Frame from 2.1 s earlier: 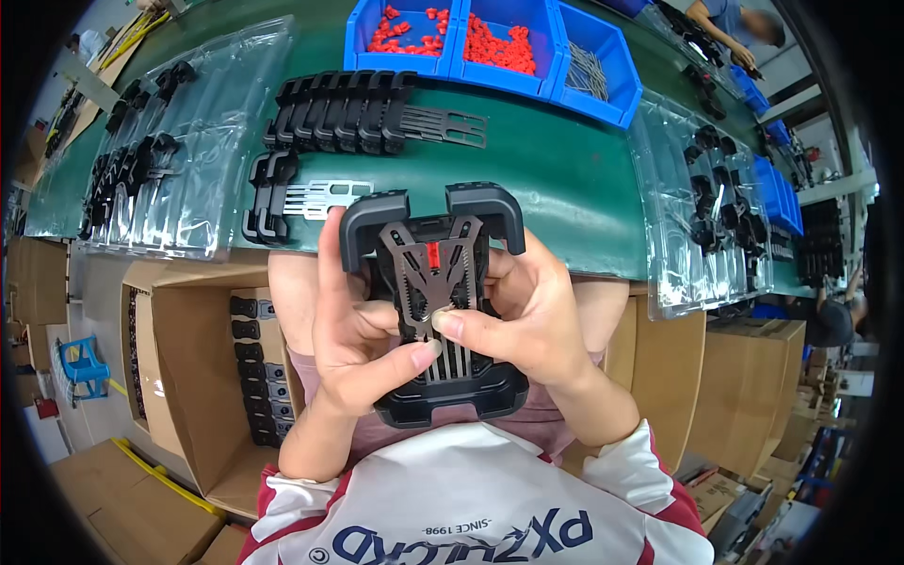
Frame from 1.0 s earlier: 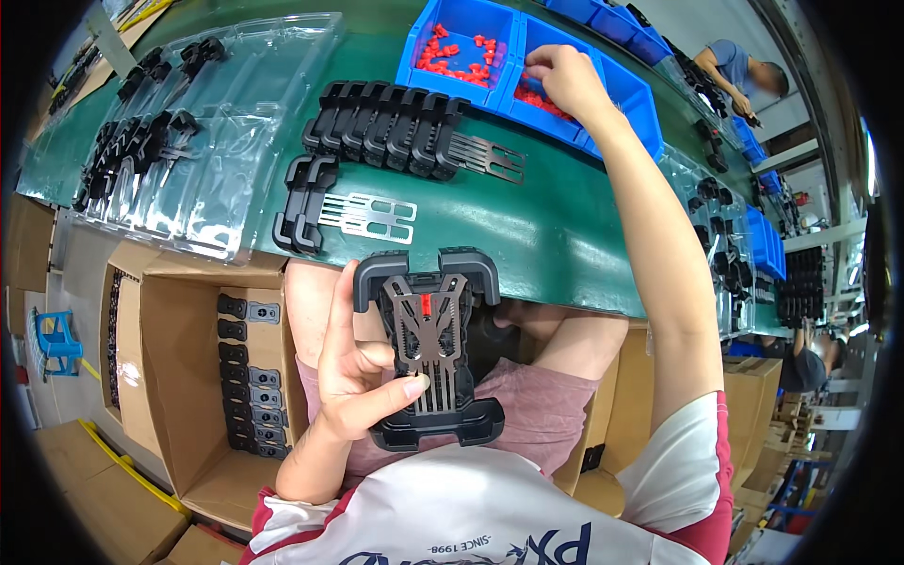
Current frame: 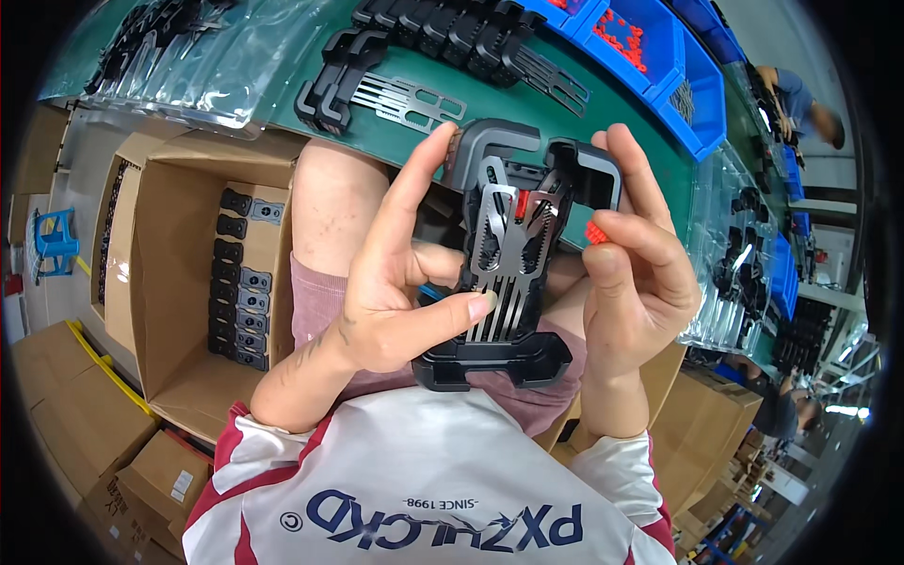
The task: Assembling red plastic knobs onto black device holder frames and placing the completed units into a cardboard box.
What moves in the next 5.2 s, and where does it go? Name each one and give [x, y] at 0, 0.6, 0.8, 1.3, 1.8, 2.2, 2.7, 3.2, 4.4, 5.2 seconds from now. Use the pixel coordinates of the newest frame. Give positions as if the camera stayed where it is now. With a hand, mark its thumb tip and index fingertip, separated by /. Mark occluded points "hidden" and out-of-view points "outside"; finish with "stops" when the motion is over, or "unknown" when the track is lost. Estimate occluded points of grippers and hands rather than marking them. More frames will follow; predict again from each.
black phone holder frame with metal plates: [508, 261] [534, 280] [532, 279] [531, 280] [528, 277] [527, 274] [514, 269] [473, 277] [490, 278] [507, 293]
small red gear: [595, 233] [510, 285] [509, 286] [507, 285] [508, 282] [505, 278] [496, 277] [450, 281] [468, 280] [486, 292]
small red gear: hidden hidden hidden hidden hidden hidden hidden hidden [613, 248] [532, 299]
left hand: [478, 307]/[429, 141] [490, 325]/[458, 158] [489, 331]/[466, 166] [489, 325]/[467, 163] [480, 321]/[465, 161] [478, 316]/[462, 170] [476, 317]/[427, 168] [439, 315]/[374, 160] [454, 314]/[395, 155] [475, 324]/[417, 167]
right hand: [585, 260]/[592, 224] [518, 302]/[518, 291] [522, 300]/[526, 283] [516, 281]/[524, 271] [514, 275]/[526, 272] [504, 280]/[536, 263] [484, 287]/[538, 268] [658, 53]/[663, 29] [608, 260]/[613, 220] [526, 321]/[540, 284]

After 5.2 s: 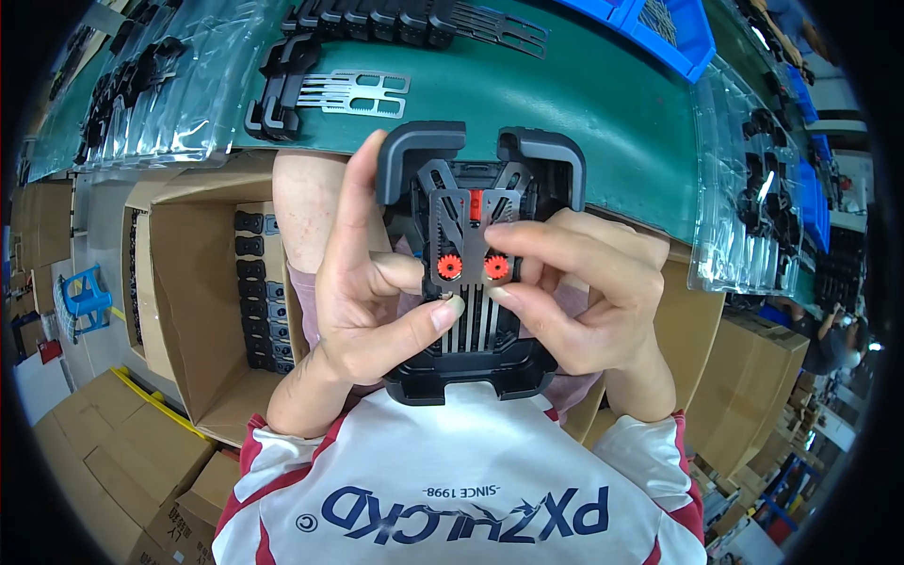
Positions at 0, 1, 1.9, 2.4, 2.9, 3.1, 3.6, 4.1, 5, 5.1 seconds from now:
black phone holder frame with metal plates: [473, 263] [473, 256] [423, 252] [426, 255] [431, 251] [440, 258] [427, 258] [410, 255] [452, 221] [452, 222]
small red gear: [449, 266] [450, 261] [401, 258] [405, 260] [410, 256] [417, 262] [406, 261] [391, 260] [429, 222] [430, 222]
small red gear: [496, 266] [496, 258] [445, 252] [448, 255] [454, 250] [460, 258] [449, 258] [432, 254] [475, 211] [474, 212]
thin metal spring: hidden hidden hidden hidden hidden outside hidden hidden [526, 175] [533, 182]
left hand: [443, 302]/[355, 153] [440, 299]/[371, 155] [402, 291]/[307, 163] [408, 294]/[311, 163] [417, 295]/[311, 159] [417, 299]/[322, 168] [410, 305]/[313, 166] [397, 299]/[309, 170] [430, 277]/[340, 142] [430, 272]/[335, 143]
right hand: [498, 291]/[498, 247] [508, 251]/[524, 269] [647, 0]/[652, 2] [650, 1]/[656, 10] outside/[655, 1] [667, 1]/[669, 11] [654, 11]/[649, 13] [671, 2]/[663, 2] [504, 211]/[495, 198] [515, 203]/[510, 177]

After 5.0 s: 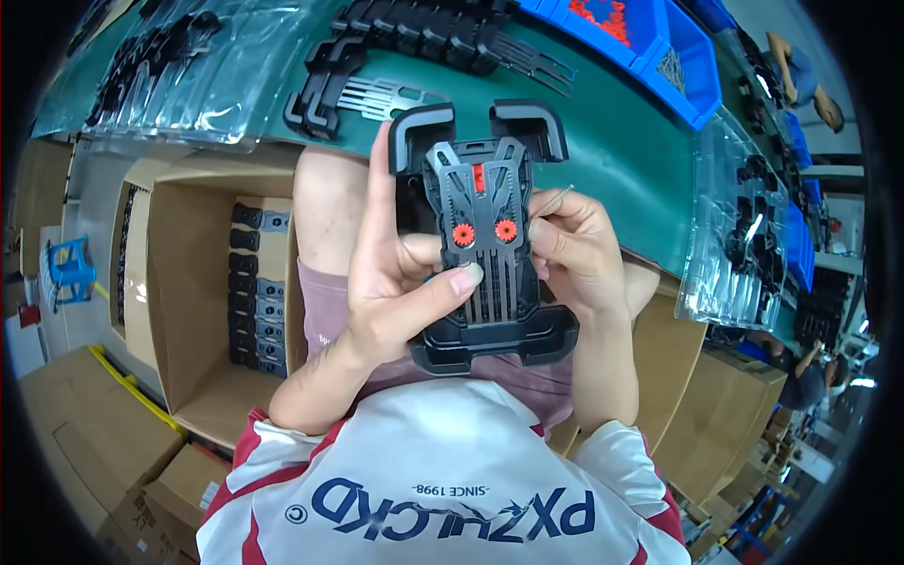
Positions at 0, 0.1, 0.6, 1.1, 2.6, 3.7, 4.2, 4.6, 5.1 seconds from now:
black phone holder frame with metal plates: [484, 236] [484, 237] [502, 238] [509, 240] [525, 262] [516, 239] [513, 226] [564, 249] [580, 237]
small red gear: [463, 234] [463, 235] [485, 235] [493, 239] [505, 257] [500, 240] [498, 225] [558, 241] [577, 239]
small red gear: [506, 229] [505, 229] [520, 231] [526, 232] [545, 263] [532, 233] [529, 221] [572, 233] [588, 223]
thin metal spring: [551, 202] [556, 209] [522, 283] [516, 276] [512, 309] [517, 274] [518, 267] [555, 285] [569, 271]
left hand: [460, 284]/[383, 148] [461, 280]/[378, 148] [485, 271]/[393, 135] [484, 280]/[423, 138] [489, 297]/[440, 145] [494, 286]/[466, 162] [488, 270]/[472, 175] [555, 270]/[562, 217] [575, 260]/[576, 228]
right hand: [529, 231]/[522, 219] [539, 226]/[535, 202] [514, 299]/[541, 251] [509, 304]/[524, 272] [545, 283]/[546, 253] [531, 298]/[530, 263] [627, 313]/[651, 292] [558, 383]/[564, 384] [534, 383]/[545, 383]

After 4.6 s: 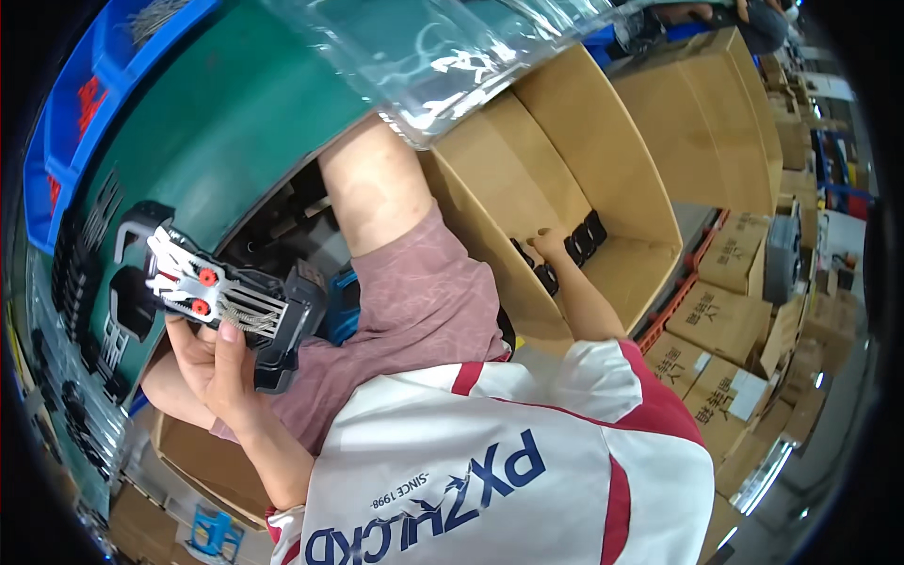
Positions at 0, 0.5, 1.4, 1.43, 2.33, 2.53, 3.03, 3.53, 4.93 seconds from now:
black phone holder frame with metal plates: [219, 294] [206, 280] [174, 324] [173, 331] [218, 384] [218, 385] [179, 382] [186, 368] [150, 429]
small red gear: [201, 307] [197, 294] [181, 341] [179, 347] hidden hidden hidden hidden hidden
small red gear: [208, 277] [197, 262] [166, 307] [163, 313] hidden hidden hidden hidden hidden
thin metal spring: [251, 319] [247, 295] [197, 318] [193, 324] hidden hidden hidden hidden hidden
black plastic cover plate: hidden [502, 255] [261, 269] [225, 301] [195, 384] [195, 382] [179, 381] [185, 366] [150, 433]
left hand: [222, 327]/[188, 283] [216, 306]/[200, 274] [203, 353]/[178, 346] [201, 357]/[175, 353] [247, 383]/[189, 364] [244, 386]/[188, 365] [187, 398]/[159, 370] [195, 381]/[170, 355] [190, 450]/[101, 369]
right hand: [525, 239]/[533, 231] [507, 259]/[517, 248] [277, 359]/[237, 188] [244, 387]/[197, 198] [205, 393]/[144, 349] [208, 392]/[150, 362] [195, 374]/[183, 363] [195, 368]/[198, 358] [154, 439]/[92, 336]

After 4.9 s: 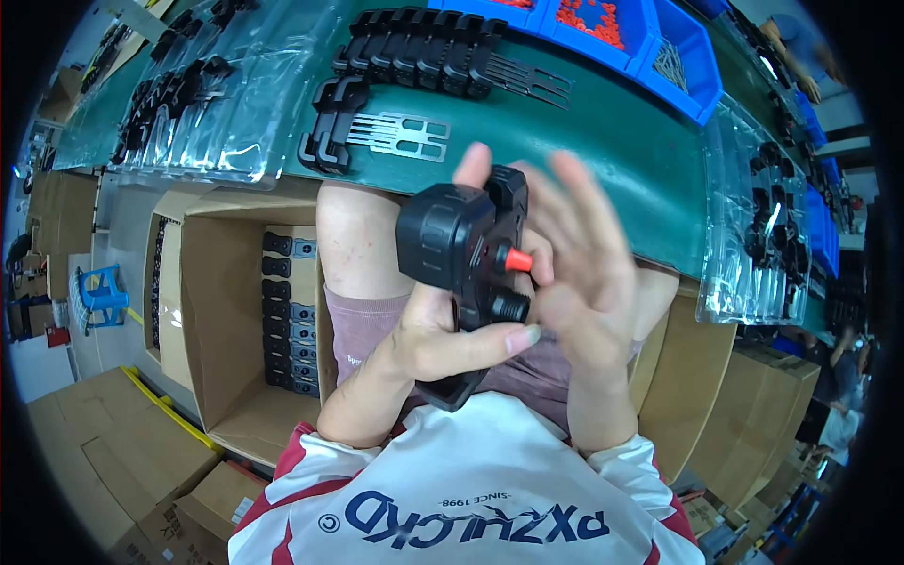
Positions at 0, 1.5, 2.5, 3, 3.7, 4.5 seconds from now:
black phone holder frame with metal plates: [473, 268] [760, 50] hidden hidden hidden hidden
black plastic cover plate: [459, 268] [760, 50] hidden hidden hidden hidden
black plastic base plate: hidden hidden [348, 338] [332, 298] [414, 295] [592, 319]
red plastic push button: hidden hidden outside outside [448, 275] [613, 309]
left hand: [523, 339]/[492, 164] [355, 340]/[358, 253] [342, 341]/[339, 338] [326, 307]/[329, 302] [429, 323]/[419, 248] [585, 348]/[605, 298]
right hand: [527, 296]/[564, 162] [766, 63]/[776, 73] outside outside [446, 291]/[443, 257] [606, 317]/[624, 293]

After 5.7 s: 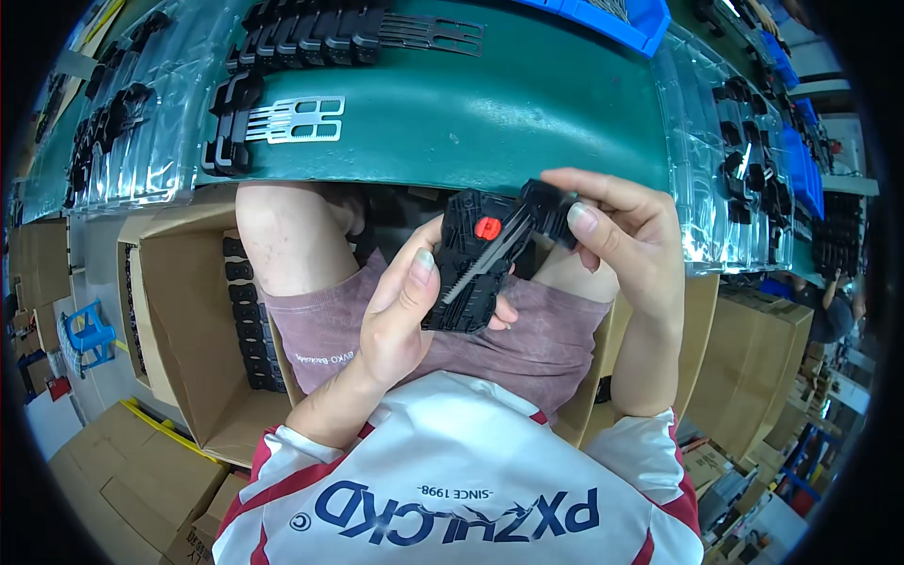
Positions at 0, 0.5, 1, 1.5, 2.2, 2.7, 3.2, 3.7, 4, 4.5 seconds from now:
black plastic base plate: [469, 264] [462, 269] [451, 260] [324, 253] [102, 138] [78, 134] [392, 244] [433, 291] [438, 290] [435, 280]
red plastic push button: [487, 227] [480, 231] [464, 232] [324, 225] [88, 128] [61, 119] [399, 211] [463, 266] [462, 261] [458, 251]
black corner clamp with toothed metal arm: [530, 223] [524, 225] [508, 223] [368, 208] [91, 108] hidden [455, 195] [513, 271] [512, 267] [508, 260]
black corner clamp with toothed metal arm: hidden hidden hidden hidden [119, 134] [109, 132] [479, 261] [493, 174] [443, 220] [436, 213]
left hand: [427, 251]/[477, 213] [409, 256]/[471, 215] [452, 281]/[444, 208] [327, 257]/[329, 243] [94, 130]/[97, 131] [70, 127]/[79, 114] [395, 246]/[401, 210] [438, 306]/[446, 265] [430, 303]/[434, 259] [437, 291]/[433, 258]
right hand: [563, 216]/[553, 172] [550, 225]/[531, 195] [541, 241]/[506, 215] [428, 298]/[414, 213] [510, 264]/[498, 207] [508, 256]/[495, 216] [483, 252]/[466, 202] [554, 145]/[513, 103] [476, 211]/[454, 176] [462, 215]/[436, 153]

